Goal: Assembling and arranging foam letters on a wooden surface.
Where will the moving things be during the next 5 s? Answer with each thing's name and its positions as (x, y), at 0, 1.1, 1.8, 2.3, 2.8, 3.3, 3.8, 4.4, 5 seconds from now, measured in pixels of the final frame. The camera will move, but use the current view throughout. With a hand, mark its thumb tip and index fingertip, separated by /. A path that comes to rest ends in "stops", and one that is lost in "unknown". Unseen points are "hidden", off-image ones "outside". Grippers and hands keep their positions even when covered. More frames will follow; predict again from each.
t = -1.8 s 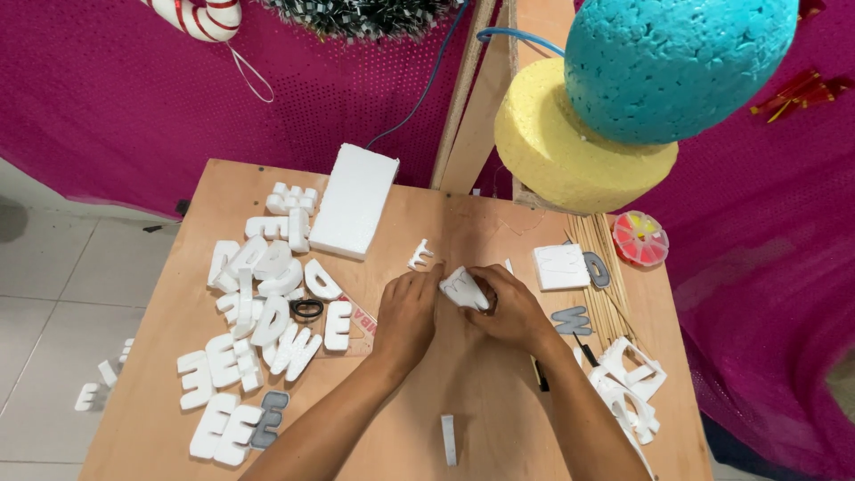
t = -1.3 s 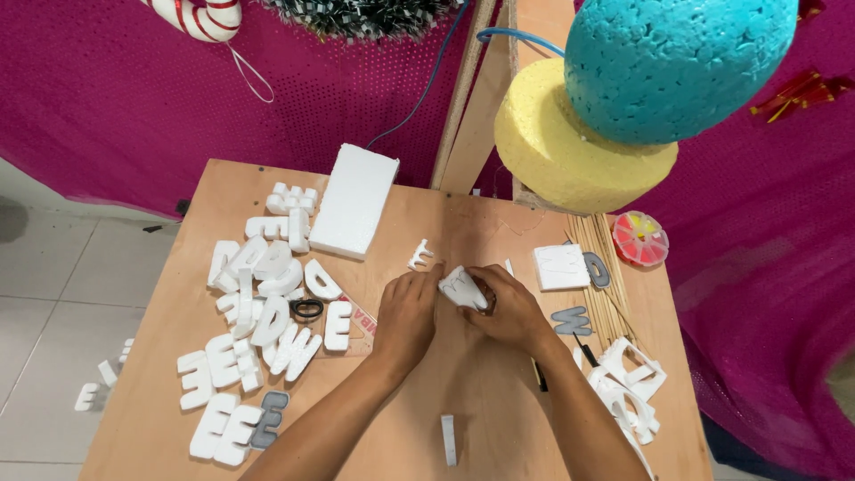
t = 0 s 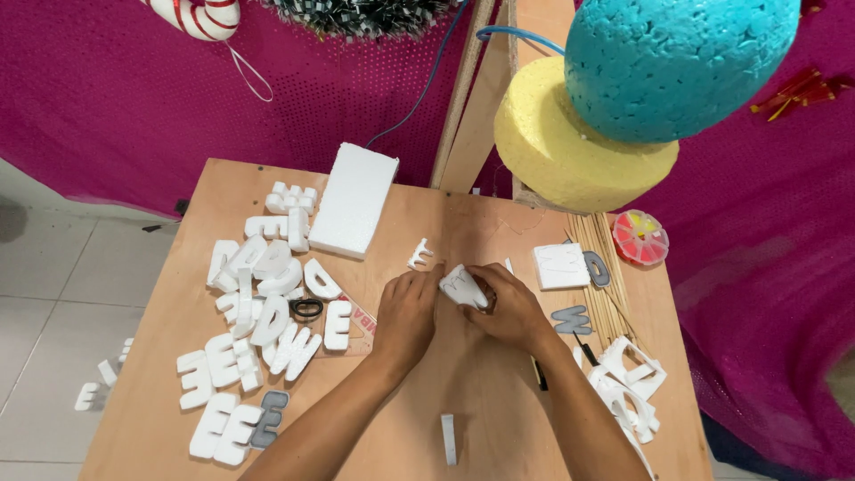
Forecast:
left hand: (426, 297)/(440, 266) (424, 296)/(438, 266) (422, 296)/(438, 265) (422, 296)/(437, 265) (423, 296)/(438, 264) (422, 295)/(437, 265) (423, 296)/(436, 275) (422, 298)/(436, 287) (423, 299)/(436, 288)

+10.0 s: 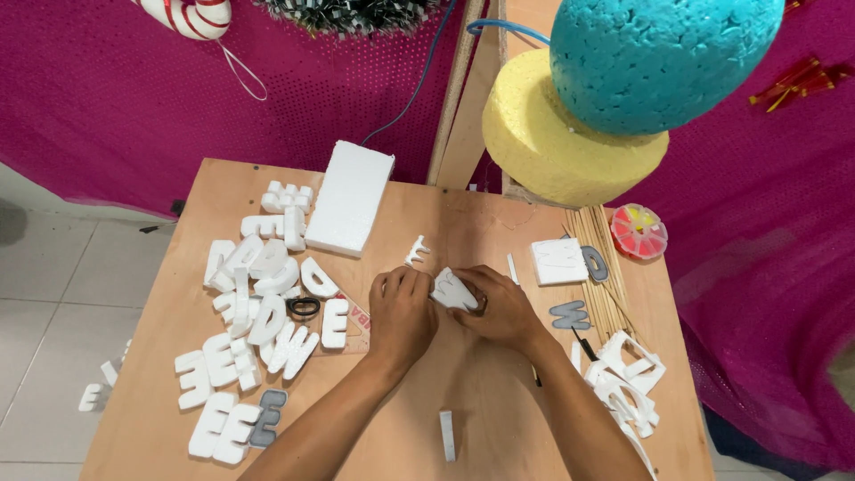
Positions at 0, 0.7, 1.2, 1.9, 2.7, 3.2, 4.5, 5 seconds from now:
right hand: (452, 311)/(452, 271) (450, 309)/(451, 270) (446, 309)/(450, 269) (445, 306)/(448, 268) (449, 312)/(453, 272) (450, 316)/(459, 281) (459, 317)/(472, 295) (458, 320)/(473, 297)

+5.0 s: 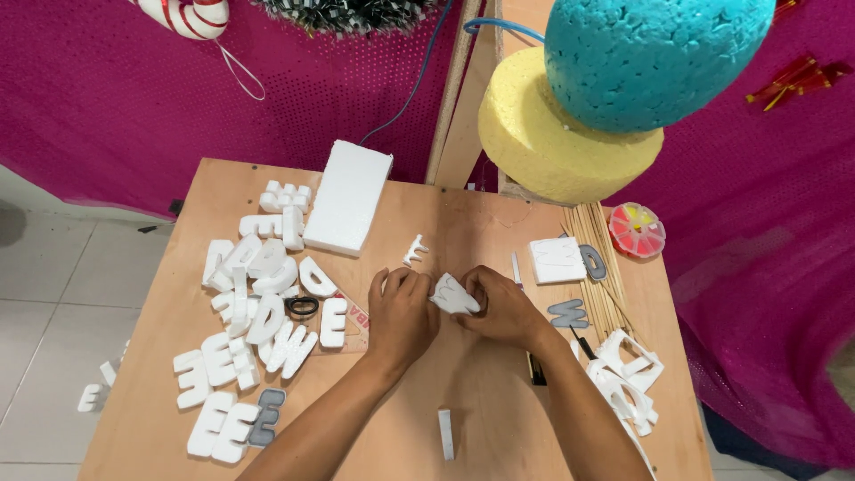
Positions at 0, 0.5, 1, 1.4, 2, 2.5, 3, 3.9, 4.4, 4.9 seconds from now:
white foam letter W: (453, 294) (455, 295) (456, 297) (455, 297) (454, 297) (451, 297) (448, 296) (438, 328) (433, 354) (460, 383)
left hand: (425, 301)/(429, 295) (430, 294)/(434, 284) (431, 296)/(436, 285) (431, 299)/(435, 286) (429, 299)/(432, 288) (426, 300)/(430, 288) (423, 300)/(427, 285) (395, 303)/(397, 285) (432, 364)/(428, 344) (452, 406)/(449, 381)
right hand: (457, 319)/(471, 296) (458, 319)/(470, 295) (458, 321)/(470, 297) (458, 321)/(470, 298) (458, 322)/(476, 299) (458, 320)/(476, 299) (455, 318)/(474, 301) (443, 352)/(473, 351) (433, 400)/(472, 383) (475, 363)/(468, 355)

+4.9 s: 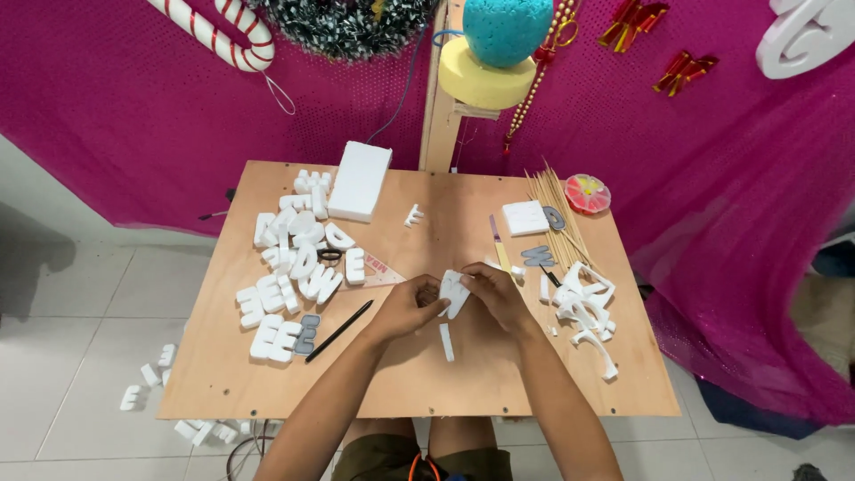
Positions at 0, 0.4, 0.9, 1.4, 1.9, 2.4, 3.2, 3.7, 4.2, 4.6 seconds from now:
white foam letter W: (453, 293) (448, 286) (433, 271) (451, 288) (463, 278) (458, 277) (460, 269) (462, 258) (450, 219) (446, 215)
white foam offcut: (462, 282) (530, 244) (534, 270) (535, 278) (535, 278) (535, 278) (535, 278) (535, 278) hidden hidden
left hand: (448, 307)/(445, 295) (443, 296)/(441, 284) (439, 280)/(432, 269) (436, 293)/(447, 286) (424, 294)/(436, 258) (450, 299)/(441, 272) (433, 284)/(430, 272) (410, 257)/(417, 237) (416, 251)/(419, 244) (414, 255)/(423, 228)
right hand: (463, 274)/(458, 275) (531, 243)/(533, 243) (518, 253)/(530, 240) (473, 273)/(453, 262) (475, 274)/(475, 259) (473, 274)/(472, 261) (476, 269)/(473, 252) (470, 272)/(471, 251) (457, 237)/(453, 218) (455, 225)/(449, 208)

